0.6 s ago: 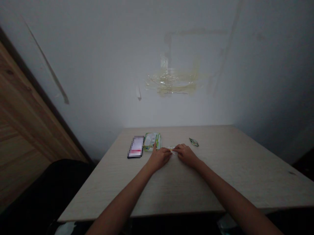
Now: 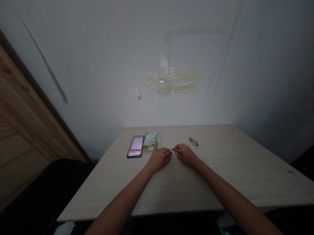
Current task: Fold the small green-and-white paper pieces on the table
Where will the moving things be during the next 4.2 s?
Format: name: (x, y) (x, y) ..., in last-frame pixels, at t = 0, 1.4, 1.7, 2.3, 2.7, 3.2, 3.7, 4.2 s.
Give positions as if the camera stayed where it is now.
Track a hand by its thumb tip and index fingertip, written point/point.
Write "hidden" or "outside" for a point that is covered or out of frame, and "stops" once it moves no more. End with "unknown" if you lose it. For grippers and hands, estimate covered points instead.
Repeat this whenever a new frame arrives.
left hand: (171, 157)/(173, 155) (172, 159)/(175, 156) (171, 158)/(174, 154) (171, 157)/(173, 154) (170, 157)/(173, 154) (169, 156)/(173, 154) (167, 154)/(170, 151) (165, 152)/(167, 149)

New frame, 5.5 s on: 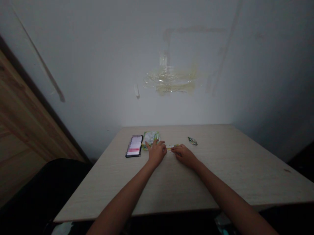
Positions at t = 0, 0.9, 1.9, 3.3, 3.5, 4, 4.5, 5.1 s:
left hand: (167, 149)/(167, 150) (172, 152)/(168, 149) (171, 156)/(172, 154) (165, 150)/(166, 150) (165, 150)/(167, 150) (166, 150)/(166, 151) (168, 151)/(166, 150) (172, 154)/(166, 148)

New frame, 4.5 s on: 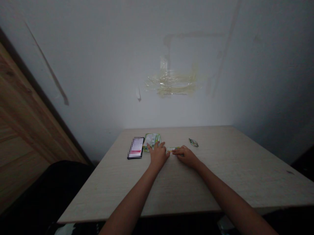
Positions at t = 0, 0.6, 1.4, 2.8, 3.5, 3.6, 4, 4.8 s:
left hand: (169, 152)/(167, 152) (173, 155)/(168, 150) (171, 157)/(173, 155) (169, 153)/(168, 152) (172, 156)/(173, 152) stops

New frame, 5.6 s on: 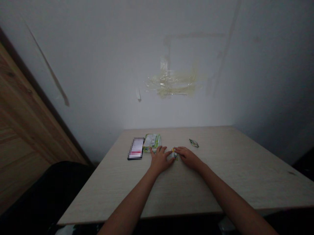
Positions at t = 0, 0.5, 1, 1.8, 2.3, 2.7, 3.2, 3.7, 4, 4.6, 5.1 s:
right hand: (181, 155)/(173, 150) (183, 155)/(174, 153) (181, 156)/(173, 154) (178, 157)/(174, 156) (177, 157)/(174, 156) (175, 158)/(174, 156) (175, 155)/(174, 156) (175, 154)/(175, 154) stops

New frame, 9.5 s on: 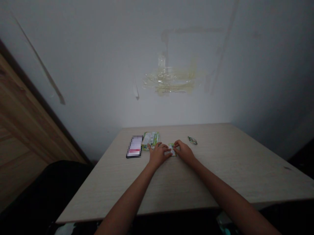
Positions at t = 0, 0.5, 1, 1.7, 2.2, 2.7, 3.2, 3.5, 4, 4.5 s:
right hand: (175, 149)/(174, 146) (174, 150)/(173, 145) (174, 153)/(173, 145) (174, 156)/(173, 145) (177, 152)/(175, 147) (176, 151)/(175, 149) stops

